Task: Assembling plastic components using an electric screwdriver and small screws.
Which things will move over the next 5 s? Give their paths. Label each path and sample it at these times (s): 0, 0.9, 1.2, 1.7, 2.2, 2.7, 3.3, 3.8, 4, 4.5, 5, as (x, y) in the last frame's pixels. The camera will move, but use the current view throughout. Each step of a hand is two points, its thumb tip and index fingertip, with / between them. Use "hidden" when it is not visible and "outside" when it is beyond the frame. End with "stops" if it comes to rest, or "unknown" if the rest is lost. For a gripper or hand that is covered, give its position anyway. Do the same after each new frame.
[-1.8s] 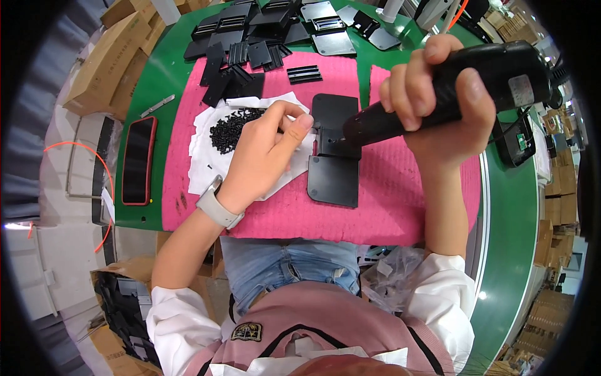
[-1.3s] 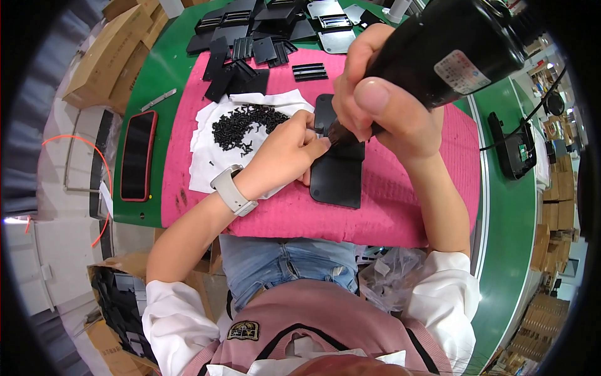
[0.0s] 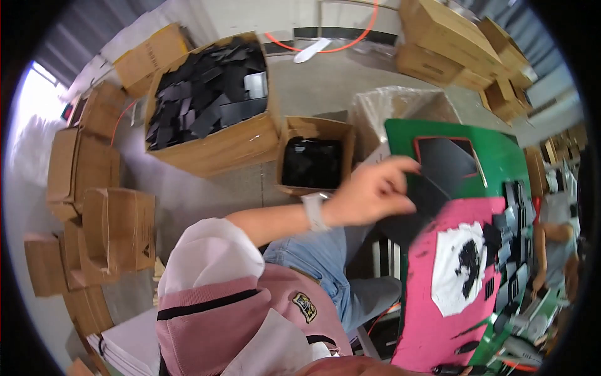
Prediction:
black hinged plastic stand: (427, 193) (183, 118) (180, 111) (180, 111) hidden hidden hidden hidden hidden hidden hidden
black hinged plastic stand: (511, 289) (511, 289) (511, 289) (511, 289) (511, 289) (516, 283) (508, 262) (501, 269) (499, 271) (489, 280) (492, 281)
left hand: (404, 207)/(411, 176) (193, 124)/(173, 121) (208, 126)/(187, 113) (205, 133)/(187, 122) (362, 108)/(360, 84) (509, 262)/(511, 250) (513, 254)/(514, 250) (508, 262)/(505, 257) (506, 263)/(504, 259) (498, 274)/(493, 273) (502, 273)/(496, 271)
right hand: (469, 363)/(470, 356) (477, 351)/(474, 346) (474, 361)/(470, 357) outside/(472, 374) (487, 340)/(502, 343) (514, 290)/(518, 288) (474, 290)/(478, 294) (469, 295)/(480, 292) (475, 294)/(480, 296) (474, 298)/(489, 293) (484, 296)/(497, 293)

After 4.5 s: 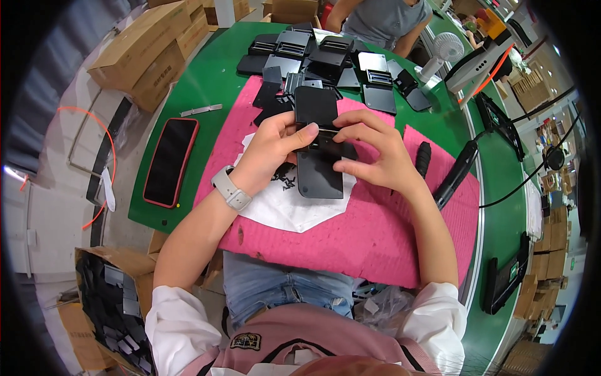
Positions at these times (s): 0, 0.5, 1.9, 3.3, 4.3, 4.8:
black electric screwdriver: (456, 175) (456, 175) (441, 159) (447, 168) (434, 128) (440, 134)
black hinged plastic stand: (318, 142) (319, 140) (362, 184) stops
small black ribbed cover plate: (331, 143) (331, 132) (364, 180) hidden (365, 181) (364, 186)
left hand: (317, 124)/(321, 125) (316, 120)/(321, 118) (317, 151)/(316, 148) (347, 190)/(347, 182) (351, 177)/(340, 167) (352, 180)/(339, 172)
right hand: (338, 166)/(343, 140) (344, 149)/(346, 128) (436, 136)/(436, 145) (508, 165)/(477, 128) (408, 117)/(396, 102) (402, 132)/(396, 115)

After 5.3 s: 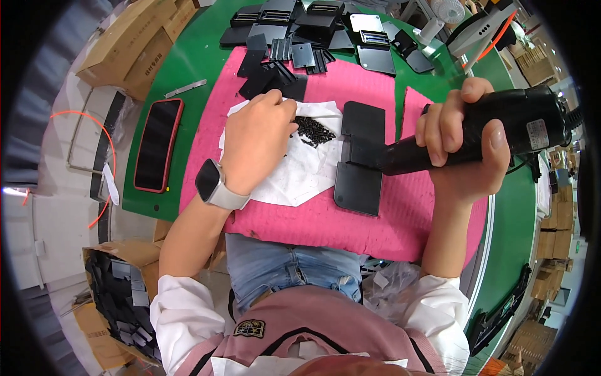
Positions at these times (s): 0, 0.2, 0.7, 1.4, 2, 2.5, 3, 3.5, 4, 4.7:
black electric screwdriver: (474, 130) (472, 133) (479, 149) (472, 146) (484, 117) (480, 116) (476, 112) (480, 131) (472, 168) hidden
black hinged plastic stand: (361, 157) (361, 157) (361, 157) (361, 157) (363, 157) (361, 158) (363, 159) (365, 159) (394, 141) (236, 66)
small black ribbed cover plate: (362, 153) (362, 153) (362, 153) (372, 153) (378, 153) (376, 154) hidden hidden hidden hidden
small black screw: hidden hidden (348, 146) (353, 159) (401, 153) (396, 154) hidden hidden hidden hidden
left hand: (293, 125)/(286, 117) (290, 114)/(285, 113) (341, 155)/(339, 150) (356, 160)/(358, 169) (353, 194)/(362, 154) (350, 194)/(363, 157) unknown
right hand: (499, 130)/(463, 83) (512, 136)/(477, 84) (549, 167)/(523, 106) (541, 162)/(514, 102) (495, 101)/(460, 71) (501, 108)/(465, 71) (477, 108)/(446, 82) (496, 132)/(471, 85) (457, 145)/(487, 123) (326, 110)/(348, 66)

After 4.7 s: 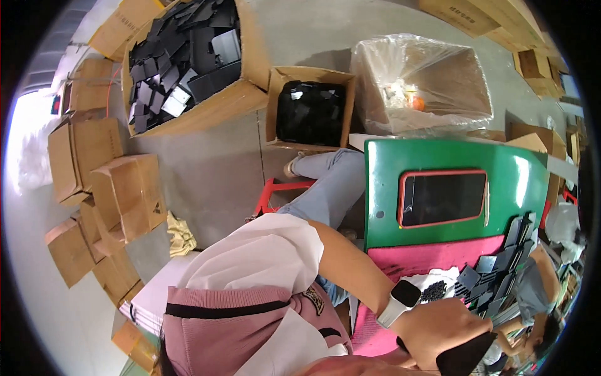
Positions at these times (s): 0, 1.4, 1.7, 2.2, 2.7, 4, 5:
black hinged plastic stand: (460, 357) (170, 235) (147, 225) (137, 249) (125, 247) hidden hidden
empty open cardboard box: (129, 197) (129, 197) (129, 197) (129, 197) (129, 197) (129, 198) (147, 187)
left hand: outside/(481, 329) (175, 221)/(173, 206) (117, 207)/(129, 199) (107, 233)/(120, 227) (111, 233)/(117, 233) (136, 196)/(130, 200) (171, 184)/(169, 186)
right hand: (437, 343)/(454, 351) (235, 246)/(231, 242) (160, 233)/(167, 219) (139, 239)/(146, 238) (121, 222)/(123, 214) (159, 124)/(164, 127) (232, 212)/(235, 213)

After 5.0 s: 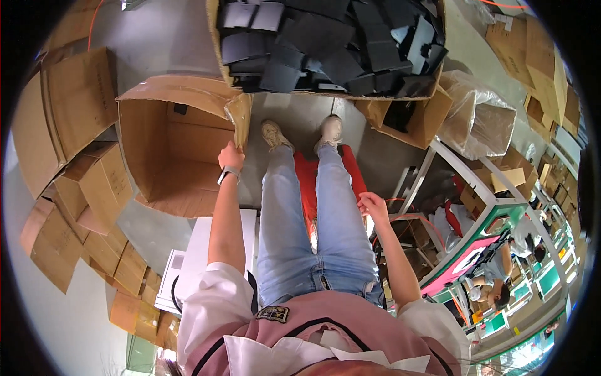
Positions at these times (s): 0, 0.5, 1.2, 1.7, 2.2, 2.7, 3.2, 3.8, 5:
black hinged plastic stand: hidden hidden hidden hidden hidden hidden (483, 273) (489, 275) (450, 265)
empty open cardboard box: (183, 146) (203, 146) (229, 137) (243, 143) (215, 127) (228, 92) (236, 81) stops
left hand: (240, 147)/(234, 149) (271, 157)/(263, 157) (298, 148)/(288, 140) (323, 154)/(301, 149) (297, 143)/(281, 137) (292, 125)/(285, 116) (369, 145)/(364, 138) (452, 251)/(454, 244) (458, 271)/(459, 266)
right hand: (363, 197)/(359, 196) (393, 198)/(388, 196) (366, 221)/(362, 218) (387, 205)/(383, 202) (378, 217)/(375, 213) (398, 230)/(401, 227) (481, 270)/(485, 272) (489, 273)/(492, 271) (484, 245)/(486, 250)

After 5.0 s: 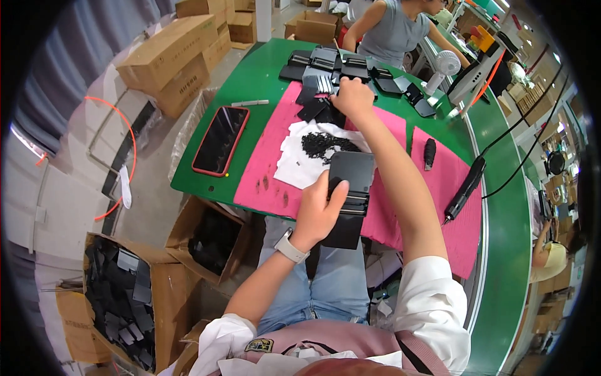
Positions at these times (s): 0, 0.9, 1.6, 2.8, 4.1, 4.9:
black electric screwdriver: (465, 188) (465, 188) (465, 188) (456, 177) (478, 230) (476, 168)
black hinged plastic stand: (347, 199) (344, 200) (346, 203) (393, 198) stops
small black ribbed cover plate: hidden (353, 204) (355, 201) (395, 195) stops
small black screw: hidden hidden hidden hidden (383, 225) (422, 194)
left hand: (345, 184)/(341, 179) (337, 171)/(340, 179) (337, 171)/(345, 182) (324, 135)/(321, 132) (384, 233)/(383, 217) (378, 191)/(381, 188)
right hand: (336, 96)/(346, 88) (359, 215)/(361, 203) (352, 214)/(358, 203) (458, 169)/(459, 174) (519, 235)/(508, 200) (486, 156)/(469, 140)

